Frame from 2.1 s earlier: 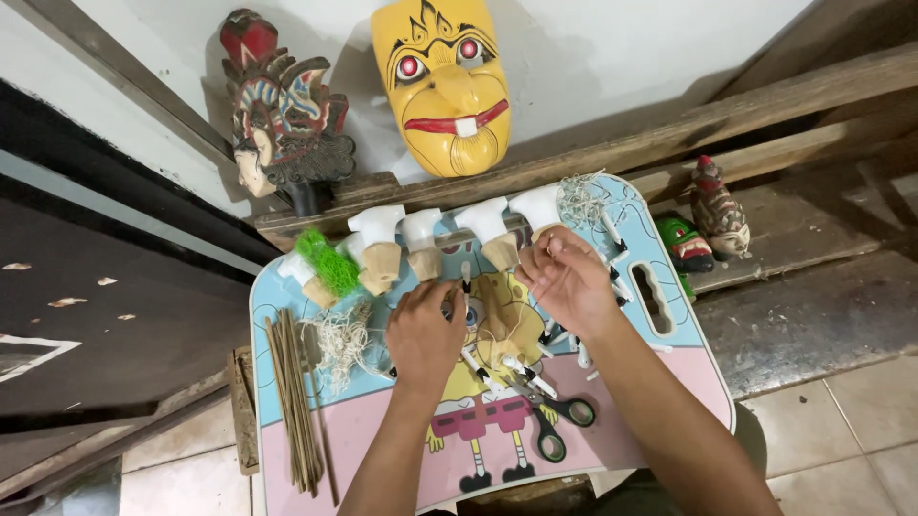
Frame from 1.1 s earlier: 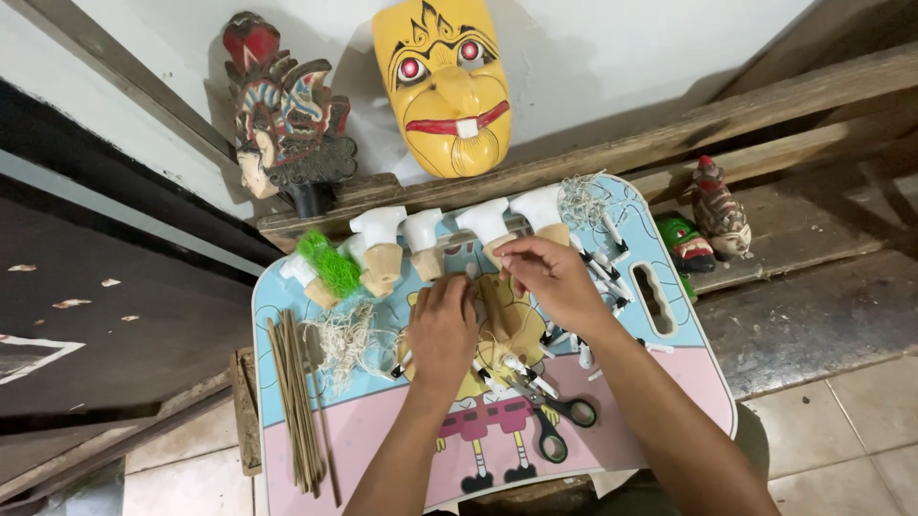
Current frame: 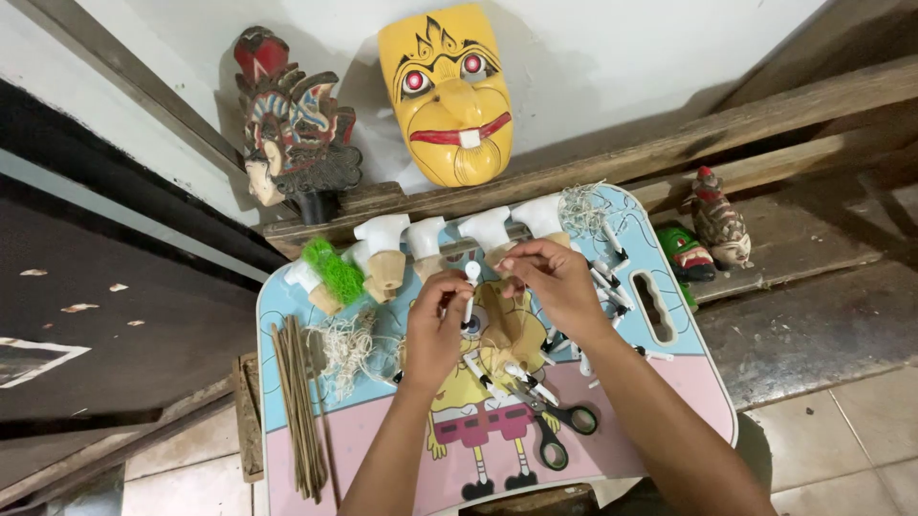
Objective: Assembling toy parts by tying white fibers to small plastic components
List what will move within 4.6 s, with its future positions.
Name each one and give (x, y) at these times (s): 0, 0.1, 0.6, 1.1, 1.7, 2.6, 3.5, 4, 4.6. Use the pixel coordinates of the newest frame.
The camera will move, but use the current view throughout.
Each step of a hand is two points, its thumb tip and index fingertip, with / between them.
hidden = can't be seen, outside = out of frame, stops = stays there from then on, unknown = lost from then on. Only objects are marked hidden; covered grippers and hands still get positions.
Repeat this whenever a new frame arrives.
white puppet forearm with paddle-shaped hand and black band: (470, 287) (464, 287) (460, 299) (460, 304) (458, 301) (464, 303) (466, 305) (459, 305) (419, 299)
short white puppet arm segment with black band: hidden (461, 327) (457, 339) (456, 343) (456, 340) (459, 342) (456, 342) (452, 343) (426, 339)
thin white fiber strand: (499, 272) (495, 272) (504, 262) (502, 266) (505, 261) (502, 259) (509, 271) (519, 264) hidden
left hand: (466, 289)/(471, 288) (454, 292)/(460, 295) (448, 301)/(452, 309) (450, 302)/(453, 313) (447, 302)/(449, 313) (452, 306)/(456, 315) (456, 302)/(458, 309) (450, 304)/(451, 314) (404, 290)/(413, 305)
right hand: (507, 263)/(503, 256) (506, 266)/(503, 259) (513, 258)/(509, 255) (510, 259)/(506, 255) (512, 257)/(508, 252) (510, 263)/(504, 245) (507, 271)/(498, 269) (538, 247)/(510, 242) (554, 243)/(547, 234)

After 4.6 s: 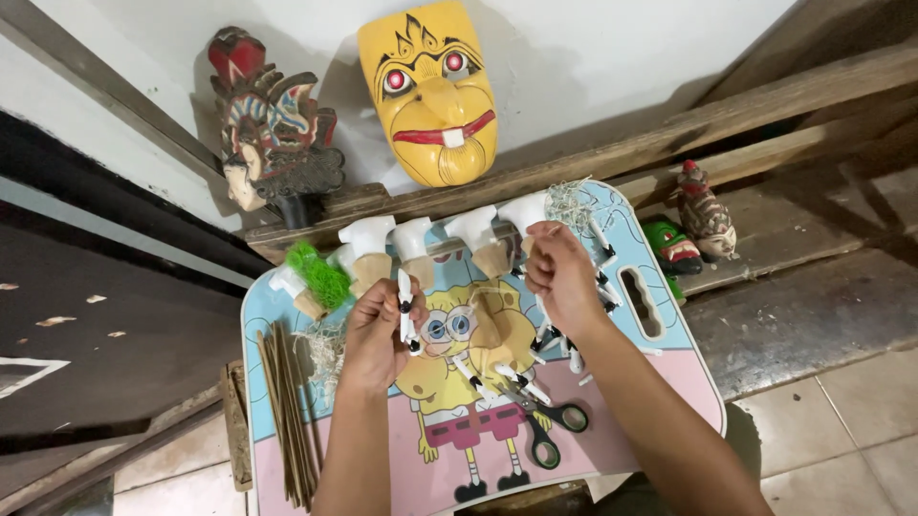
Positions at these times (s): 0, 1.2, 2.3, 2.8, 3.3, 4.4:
white puppet forearm with paddle-shaped hand and black band: (404, 301) (358, 266) (435, 272) (462, 271) (487, 271) (492, 273)
short white puppet arm segment with black band: (413, 341) (379, 313) (434, 321) (448, 316) (459, 311) (461, 312)
left hand: (389, 293)/(399, 308) (328, 257)/(371, 257) (414, 261)/(424, 283) (446, 263)/(447, 277) (480, 258)/(486, 263) (481, 262)/(490, 261)
right hand: (540, 240)/(533, 232) (486, 305)/(470, 276) (463, 315)/(467, 267) (481, 306)/(472, 263) (489, 283)/(493, 268) (496, 281)/(498, 273)

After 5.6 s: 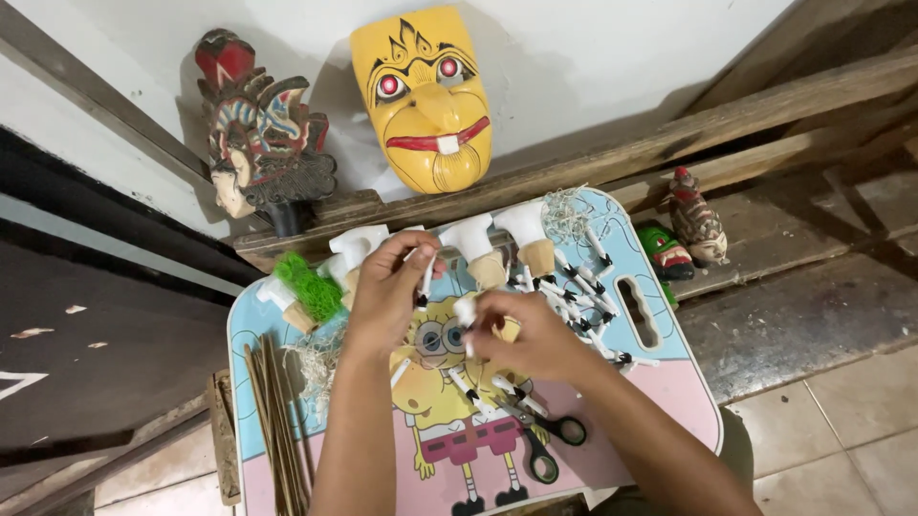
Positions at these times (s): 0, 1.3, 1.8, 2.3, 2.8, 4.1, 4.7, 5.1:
white puppet forearm with paddle-shaped hand and black band: (468, 321) (468, 407) stops
short white puppet arm segment with black band: (426, 282) (478, 305) (484, 298) (493, 294) (498, 287) (462, 318) (493, 331) (497, 331)
thin white fiber strand: hidden hidden (485, 269) (483, 273) (480, 277) (458, 297) (482, 305) (480, 307)
left hand: (427, 248)/(438, 248) (491, 269)/(497, 272) (441, 248)/(453, 255) (483, 280)/(487, 268) (465, 286)/(445, 309) (441, 268)/(446, 296) (475, 295)/(472, 323) (480, 300)/(474, 320)
right hand: (466, 345)/(466, 331) (482, 298)/(488, 272) (488, 283)/(493, 267) (486, 288)/(491, 269) (491, 278)/(492, 262) (467, 314)/(460, 297) (481, 307)/(482, 296) (481, 311)/(481, 298)

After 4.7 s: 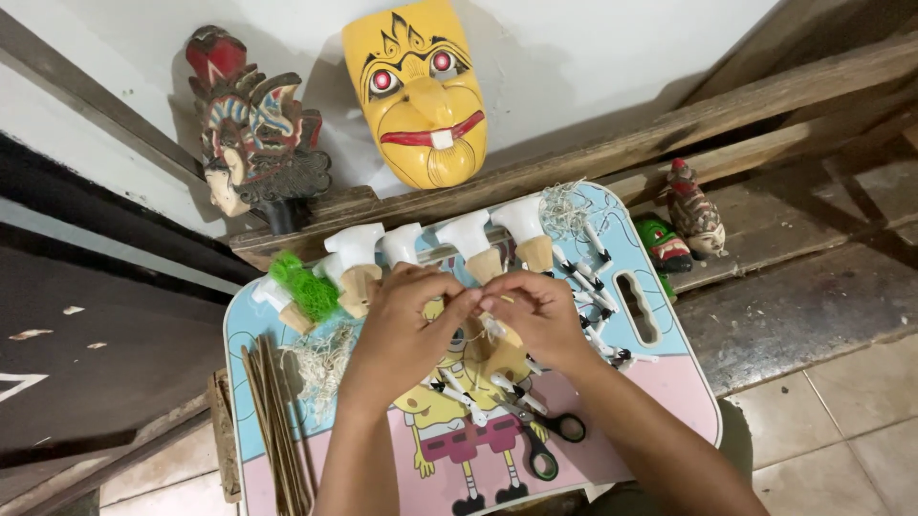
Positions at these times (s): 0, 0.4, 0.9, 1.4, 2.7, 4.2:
short white puppet arm segment with black band: (492, 328) (496, 328) (494, 328) (491, 330) (454, 308) hidden
thin white fiber strand: (480, 302) (479, 304) (471, 290) (460, 299) (454, 292) (468, 272)
left hand: (473, 293)/(470, 321) (479, 298)/(472, 317) (446, 286)/(448, 296) (438, 285)/(442, 278) (470, 316)/(472, 307) (481, 295)/(480, 288)
right hand: (480, 304)/(480, 292) (480, 308)/(480, 295) (492, 291)/(488, 286) (481, 290)/(473, 289) (457, 276)/(445, 268) (455, 244)/(457, 229)

